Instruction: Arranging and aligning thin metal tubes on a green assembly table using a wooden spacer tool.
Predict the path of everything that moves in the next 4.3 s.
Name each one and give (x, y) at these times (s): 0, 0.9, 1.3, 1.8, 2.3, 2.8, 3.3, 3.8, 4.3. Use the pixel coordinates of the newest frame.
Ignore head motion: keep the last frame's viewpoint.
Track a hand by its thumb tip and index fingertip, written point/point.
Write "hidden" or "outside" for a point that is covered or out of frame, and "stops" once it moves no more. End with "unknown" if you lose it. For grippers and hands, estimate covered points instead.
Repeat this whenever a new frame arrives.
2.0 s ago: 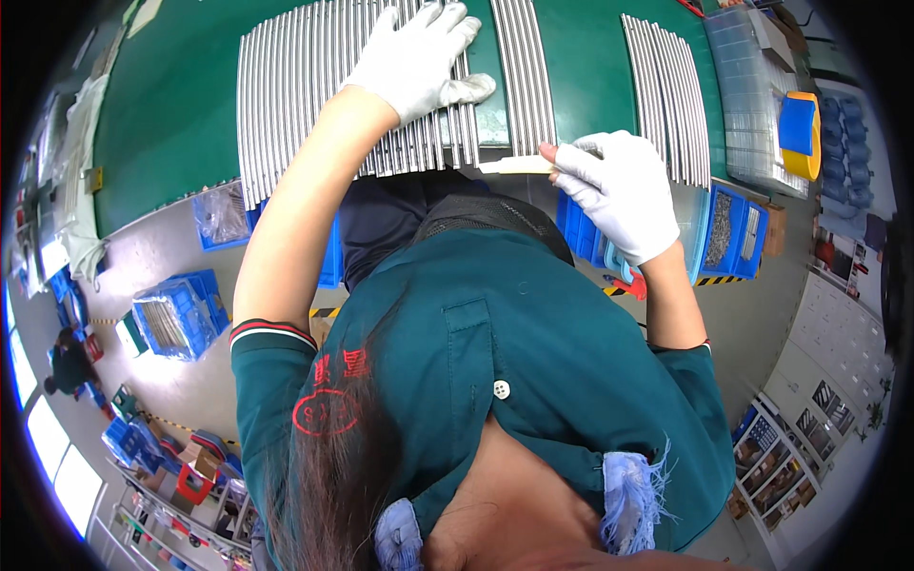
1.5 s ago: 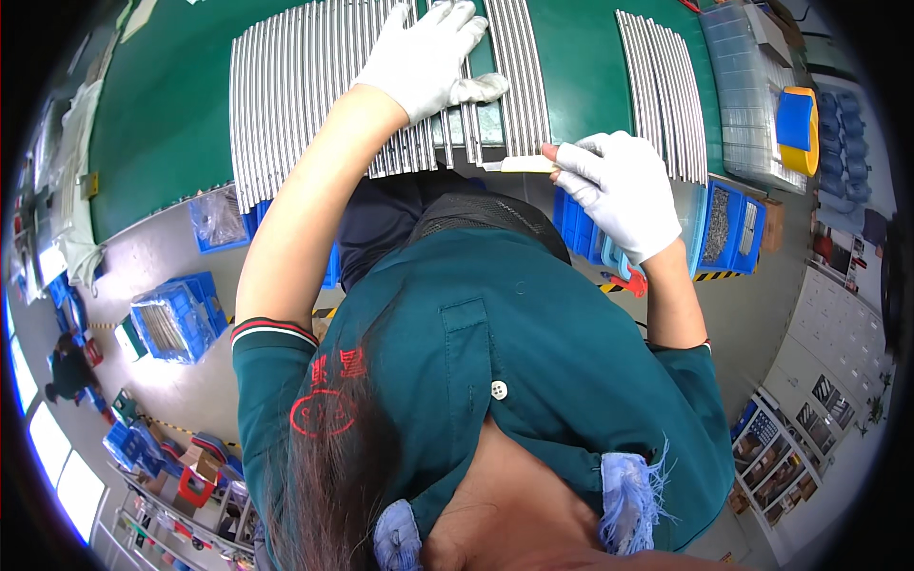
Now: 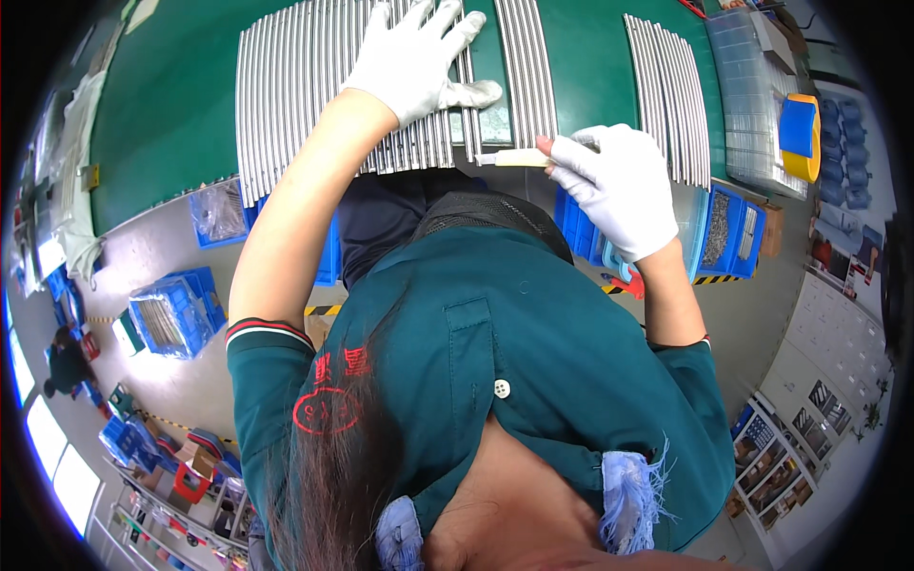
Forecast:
cream utility knife: (520, 157) (514, 155) (513, 157) (513, 164) (514, 157) (521, 207) (575, 126) (585, 148) (538, 184)
right hand: (549, 166)/(545, 149) (540, 168)/(542, 154) (539, 172)/(542, 154) (542, 181)/(537, 155) (541, 177)/(542, 154) (546, 218)/(545, 194) (594, 155)/(588, 126) (603, 176)/(599, 143) (569, 203)/(561, 177)

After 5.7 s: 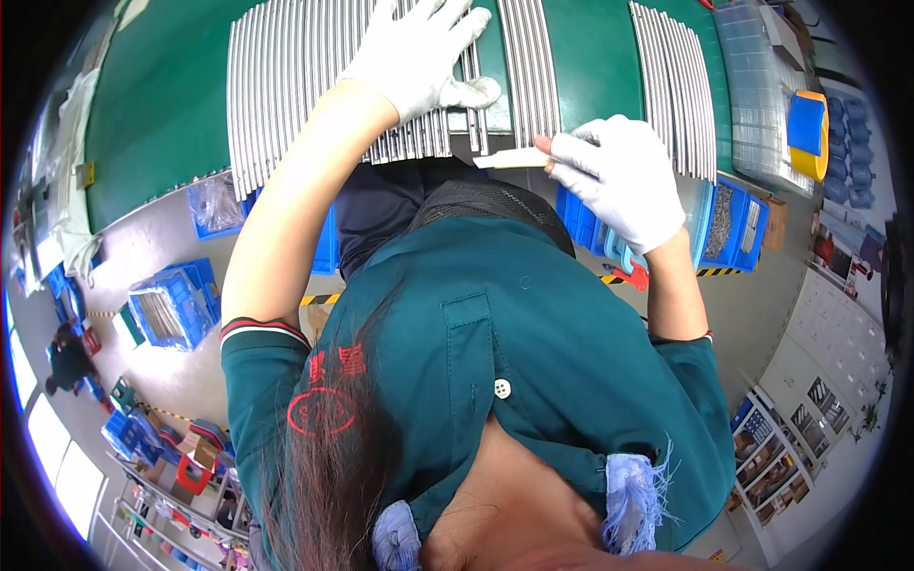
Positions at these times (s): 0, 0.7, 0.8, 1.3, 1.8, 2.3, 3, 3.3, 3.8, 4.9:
cream utility knife: (518, 158) (538, 167) (538, 160) (565, 195) (591, 193) (574, 167) (554, 163) (547, 166) (540, 167) (537, 173)
bunch of thin metal tubes: (534, 69) (534, 69) (534, 69) (540, 67) (546, 68) (577, 67) (590, 59) stops
pair of thin metal tubes: (471, 71) (486, 71) (485, 71) (495, 66) (508, 68) (546, 67) (561, 63) stops
pair of thin metal tubes: hidden hidden hidden hidden hidden hidden (447, 64) (463, 65) (460, 67) (526, 64)
left hand: (485, 98)/(467, 14) (515, 99)/(498, 9) (517, 96)/(499, 7) (527, 82)/outside (554, 88)/(544, 18) (575, 13)/outside (461, 77)/(452, 8) (482, 86)/(465, 17) (476, 87)/(458, 16) (501, 57)/outside
right hand: (551, 172)/(540, 144) (569, 181)/(558, 157) (570, 176)/(559, 151) (593, 207)/(586, 184) (618, 210)/(610, 183) (601, 191)/(595, 161) (584, 182)/(575, 150) (581, 183)/(567, 153) (572, 184)/(562, 153) (570, 189)/(558, 164)

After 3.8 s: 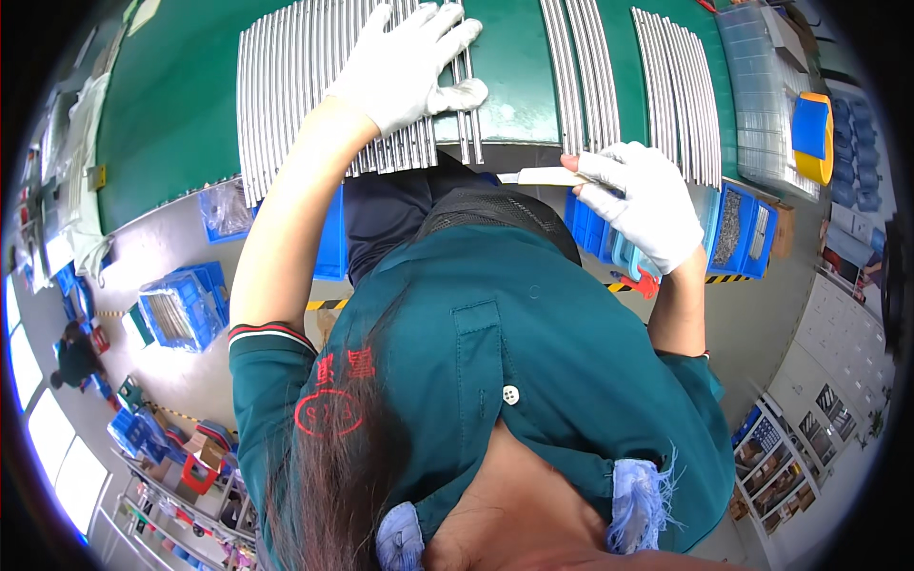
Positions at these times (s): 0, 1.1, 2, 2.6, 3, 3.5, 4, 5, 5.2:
cream utility knife: (544, 176) (541, 182) (533, 184) (503, 168) (496, 155) (494, 171) (499, 139) (512, 168) (504, 172)
pair of thin metal tubes: (464, 77) (529, 73) (550, 68) stops
left hand: (480, 96)/(462, 26) (504, 66)/outside (467, 77)/(440, 12) (452, 82)/(438, 20) (454, 79)/(435, 20) (461, 80)/(443, 21) unknown
right hand: (577, 193)/(566, 162) (574, 197)/(562, 173) (569, 197)/(553, 170) (542, 182)/(529, 156) (535, 164)/(523, 139) (531, 182)/(521, 159) (537, 156)/(526, 127) (557, 187)/(536, 161) (551, 187)/(530, 161)

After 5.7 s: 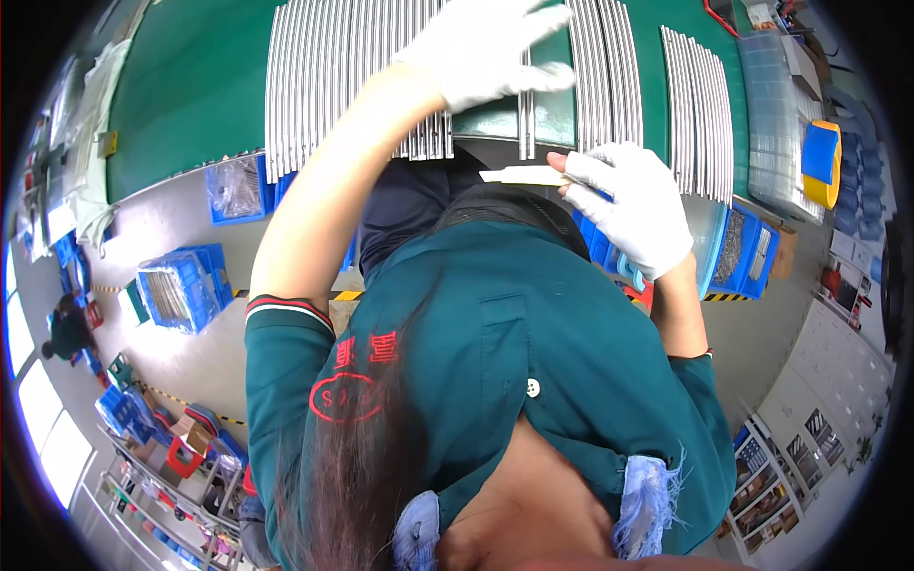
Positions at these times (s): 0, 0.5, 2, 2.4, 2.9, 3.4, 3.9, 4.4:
cream utility knife: (527, 176) (532, 173) (522, 155) (527, 156) (528, 154) (527, 148) (529, 162) (529, 161)
pair of thin metal tubes: (526, 74) (561, 72) stops
left hand: (554, 75)/(539, 6) (496, 75)/(477, 10) (488, 87)/(470, 13) (497, 88)/(477, 15) (498, 87)/(477, 13) (496, 88)/(478, 11) (511, 90)/(492, 19) (513, 91)/(492, 21)
right hand: (572, 196)/(556, 170) (572, 193)/(554, 167) (557, 173)/(545, 146) (557, 169)/(546, 141) (558, 164)/(546, 143) (564, 168)/(552, 138) (563, 182)/(554, 158) (567, 172)/(557, 147)

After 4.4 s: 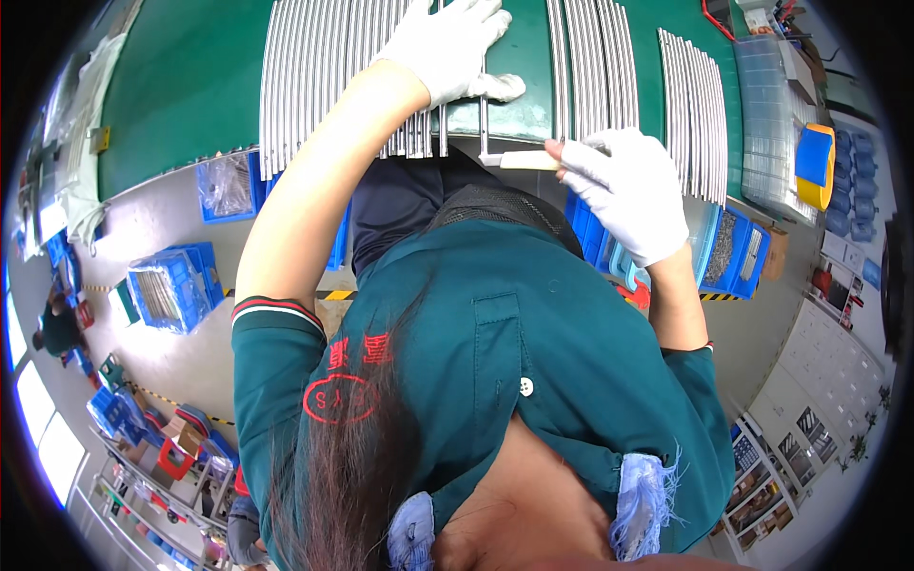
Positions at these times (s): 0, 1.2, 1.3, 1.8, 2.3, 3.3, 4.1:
cream utility knife: (526, 160) (546, 172) (534, 172) (522, 167) (515, 161) (537, 129) (522, 142)
thin metal tube: (483, 71) (552, 72) (552, 72) (552, 72) (552, 72) hidden hidden
pair of thin metal tubes: hidden (441, 68) (449, 68) (463, 70) (457, 71) (459, 73) (470, 72)
left hand: (510, 90)/(491, 20) (466, 67)/(449, 2) (481, 74)/(465, 11) (486, 79)/(469, 13) (473, 84)/(455, 13) (485, 84)/(473, 12) (500, 84)/(484, 12)
right hand: (563, 172)/(554, 146) (581, 199)/(572, 176) (573, 196)/(563, 172) (559, 190)/(544, 164) (549, 182)/(540, 157) (573, 153)/(565, 121) (557, 159)/(548, 134)

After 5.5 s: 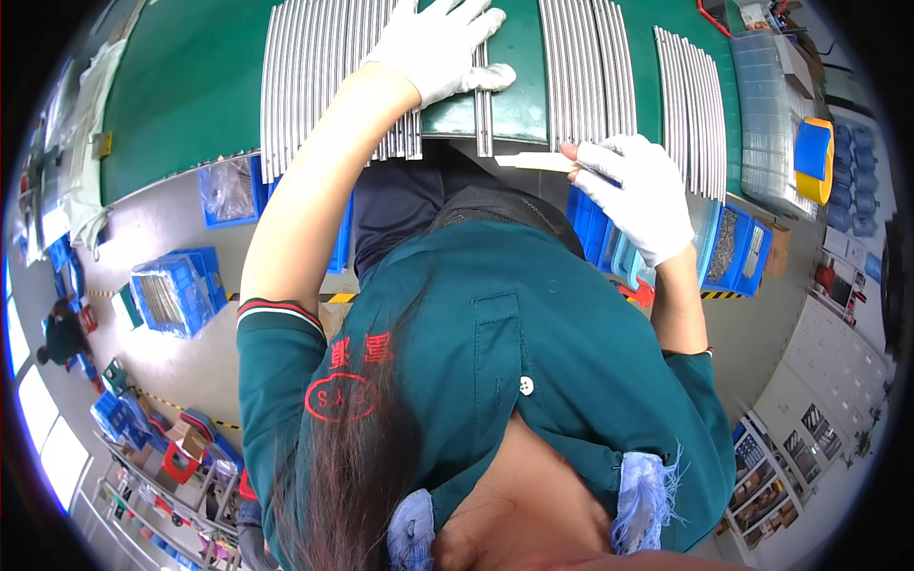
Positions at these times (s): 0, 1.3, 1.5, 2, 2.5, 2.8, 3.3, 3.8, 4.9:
cream utility knife: (541, 161) (536, 159) (545, 143) (524, 159) (529, 171) (520, 175) (524, 172) (529, 170) (540, 164)
pair of thin metal tubes: (483, 71) (485, 73) (486, 72) (483, 72) (498, 72) (520, 71) (538, 73) stops
three thin metal tubes: hidden hidden hidden hidden hidden hidden (433, 72) (473, 71) (483, 72)
left hand: (509, 77)/(489, 12) (512, 79)/(495, 12) (513, 79)/(495, 12) (499, 79)/(478, 7) (528, 87)/(514, 14) (563, 78)/(546, 10) (475, 63)/outside (499, 76)/(482, 16) (510, 78)/(487, 9)
right hand: (578, 180)/(566, 158) (568, 173)/(561, 150) (574, 160)/(569, 136) (559, 178)/(549, 151) (562, 190)/(550, 165) (557, 191)/(544, 166) (558, 190)/(546, 165) (563, 190)/(550, 165) (573, 184)/(563, 161)

